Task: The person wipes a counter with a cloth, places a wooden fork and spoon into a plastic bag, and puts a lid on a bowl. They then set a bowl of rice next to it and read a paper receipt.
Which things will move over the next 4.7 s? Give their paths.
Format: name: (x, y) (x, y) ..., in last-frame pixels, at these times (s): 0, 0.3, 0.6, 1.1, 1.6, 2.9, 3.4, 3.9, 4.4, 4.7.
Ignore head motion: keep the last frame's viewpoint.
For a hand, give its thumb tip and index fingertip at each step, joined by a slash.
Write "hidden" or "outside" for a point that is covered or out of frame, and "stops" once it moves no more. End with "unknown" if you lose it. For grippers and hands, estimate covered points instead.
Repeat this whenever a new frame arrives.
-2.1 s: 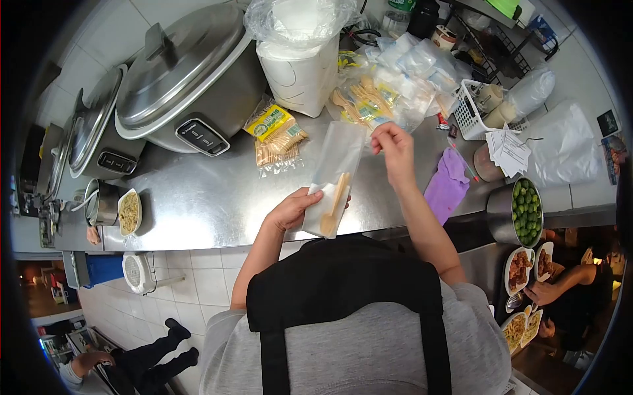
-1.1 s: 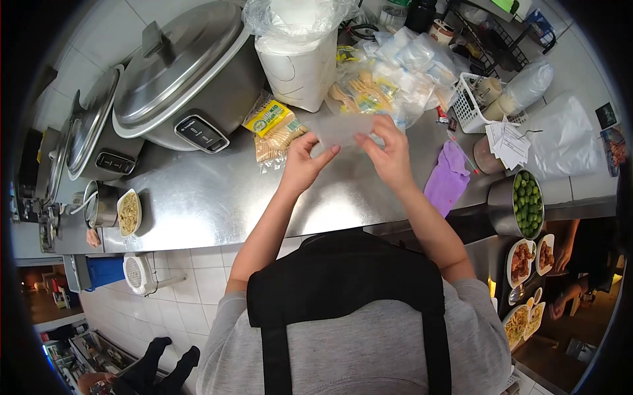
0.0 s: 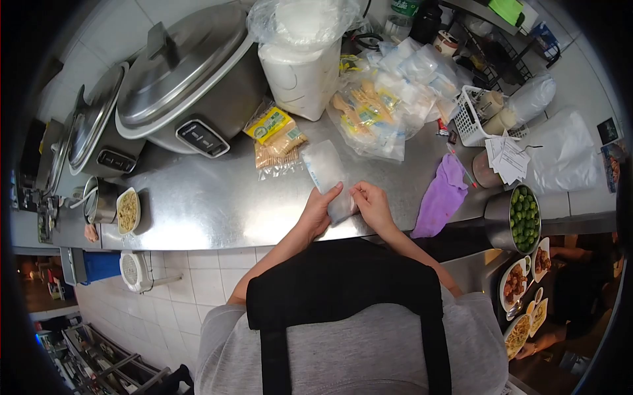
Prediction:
clear plastic packet with wooden cutlery and napkin: (328, 180) (338, 173) (308, 180) (298, 189) (301, 189) (310, 188) (371, 168) (422, 63) stops
left hand: (337, 182)/(342, 178) (337, 178)/(341, 174) (305, 178)/(318, 171) (295, 188)/(309, 179) (300, 187)/(310, 176) (297, 184)/(315, 180) (285, 176)/(284, 167) (290, 181)/(292, 173) (313, 179)/(316, 171) (299, 192)/(302, 185)
right hand: (352, 191)/(353, 196) (351, 173)/(364, 171) (501, 24)/(505, 28) outside (518, 7)/(519, 13) (328, 187)/(328, 173) (399, 178)/(395, 181) (441, 153)/(450, 141) (449, 167)/(454, 160) (425, 128)/(431, 128)

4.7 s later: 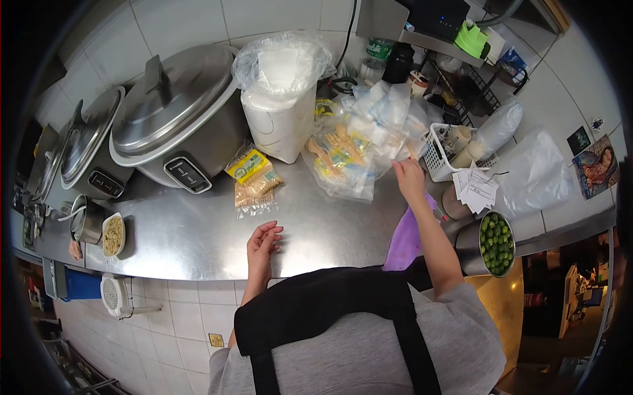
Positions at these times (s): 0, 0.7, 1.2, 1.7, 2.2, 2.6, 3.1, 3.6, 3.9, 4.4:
clear plastic bag with blue print: hidden (361, 187) (327, 224) (278, 241) (299, 222) (316, 168) (300, 208) (302, 212) stops
left hand: (273, 230)/(276, 223) (306, 237)/(303, 221) (312, 228)/(311, 230) (249, 226)/(238, 213) (276, 221)/(272, 198) (270, 183)/(290, 161) (298, 249)/(311, 234) (290, 254)/(295, 236) (291, 246)/(297, 227) (282, 252)/(282, 233)
right hand: (393, 168)/(398, 167) (387, 198)/(386, 201) (374, 198)/(362, 196) (289, 224)/(296, 221) (312, 207)/(327, 209) (350, 196)/(352, 179) (343, 219)/(348, 211) (365, 171)/(367, 171) (326, 92)/(326, 85) (294, 60)/(288, 54)

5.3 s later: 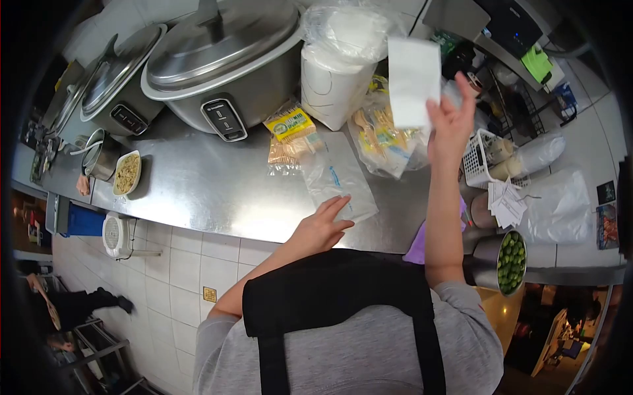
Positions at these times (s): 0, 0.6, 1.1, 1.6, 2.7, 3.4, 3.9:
clear plastic bag with blue print: (336, 178) (355, 189) (361, 198) (350, 201) (361, 196) stops
white paper napkin: (413, 83) (365, 230) (336, 188) (330, 191) (335, 184) stops
wooden fork: hidden hidden hidden hidden (402, 182) (329, 198) (334, 204)
left hand: (339, 233)/(348, 221) (360, 221)/(381, 204) (368, 245)/(396, 229) (323, 200)/(327, 193) (339, 198)/(336, 177) (320, 188)/(319, 173) (326, 192)/(325, 178)
right hand: (430, 100)/(449, 79) (379, 229)/(373, 216) (351, 200)/(347, 184) (347, 199)/(345, 186) (410, 193)/(413, 196) (406, 137)/(408, 135) (405, 142)/(405, 140)

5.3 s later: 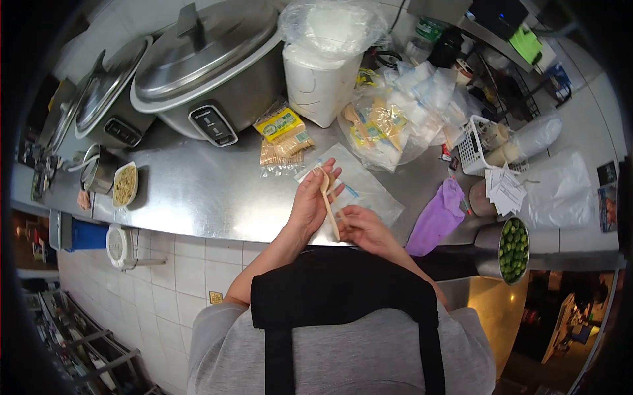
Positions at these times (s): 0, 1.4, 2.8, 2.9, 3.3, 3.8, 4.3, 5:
clear plastic bag with blue print: (356, 194) (363, 206) (355, 186) stops
wooden fork: (328, 204) (402, 209) (339, 180) stops
wooden spoon: (327, 200) (402, 211) (342, 181) stops
beige ceramic pot lid: hidden (467, 377) (448, 377) (448, 377) (475, 379) (450, 381) stops
left hand: (320, 171)/(332, 169) (380, 228)/(385, 213) (449, 384)/(463, 385) (448, 385)/(462, 386) (484, 384)/(492, 381) (457, 391)/(467, 392) (447, 392)/(473, 393) (320, 273)/(322, 272)
right hand: (345, 218)/(339, 216) (420, 247)/(415, 247) outside outside outside (388, 389)/(385, 387) (373, 393)/(374, 392) (346, 334)/(351, 329)

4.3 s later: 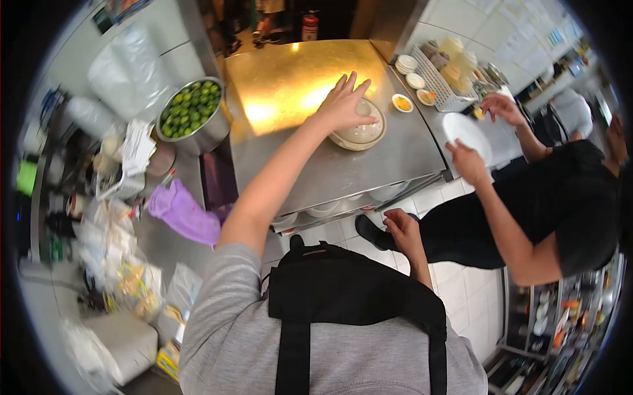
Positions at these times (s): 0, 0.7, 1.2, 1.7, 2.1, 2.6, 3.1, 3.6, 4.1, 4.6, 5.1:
white square bowl of fried rice: hidden outside outside outside outside outside (196, 324) (254, 214) (288, 174) (288, 157) (288, 157)
left hand: (368, 124)/(365, 85) (251, 334)/(251, 330) (202, 360)/(197, 357) (179, 352)/(182, 353) outside outside (216, 355)/(195, 346) (245, 240)/(237, 218) (228, 240)/(223, 222) (175, 331)/(168, 321) (215, 269)/(209, 253)
right hand: (387, 219)/(387, 216) (305, 293)/(300, 286) (207, 298)/(205, 294) (191, 297)/(188, 293) (194, 245)/(195, 246) (197, 272)/(196, 271) (205, 281)/(203, 276) (303, 218)/(297, 213) (320, 186)/(316, 185) (266, 201)/(266, 211) (338, 180)/(333, 180)

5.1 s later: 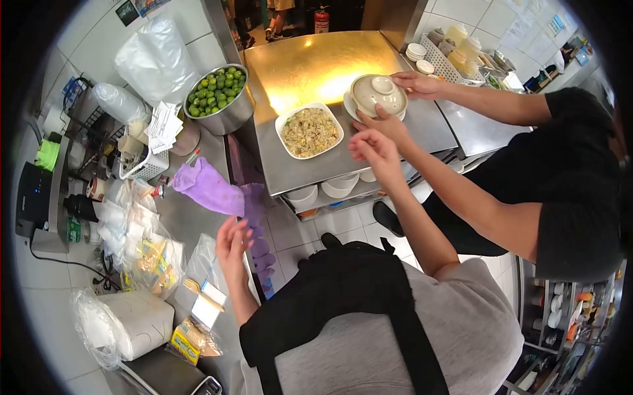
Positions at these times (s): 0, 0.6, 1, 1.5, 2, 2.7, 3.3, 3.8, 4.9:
beige ceramic pot lid: (379, 95) (379, 95) (379, 95) (379, 92) (361, 68) (340, 85) (320, 113) (328, 107) (337, 96)
white square bowl of fried rice: (310, 131) (310, 120) (336, 94) stops
metal spoon: hidden hidden hidden hidden (500, 79) (501, 50) (389, 70) (432, 40) hidden
left hand: (240, 230)/(234, 217) (300, 139)/(285, 133) (325, 97)/(318, 82) (394, 88)/(388, 69) (383, 60)/(363, 46) (350, 82)/(347, 76) (328, 113)/(325, 103) (338, 104)/(334, 96) (362, 95)/(355, 88)
right hand: (357, 143)/(352, 143) (388, 123)/(394, 119) (465, 124)/(463, 121) (495, 83)/(493, 85) (501, 77)/(497, 77) (516, 56)/(511, 53) (399, 63)/(393, 66) (445, 46)/(440, 42) (507, 83)/(504, 84)

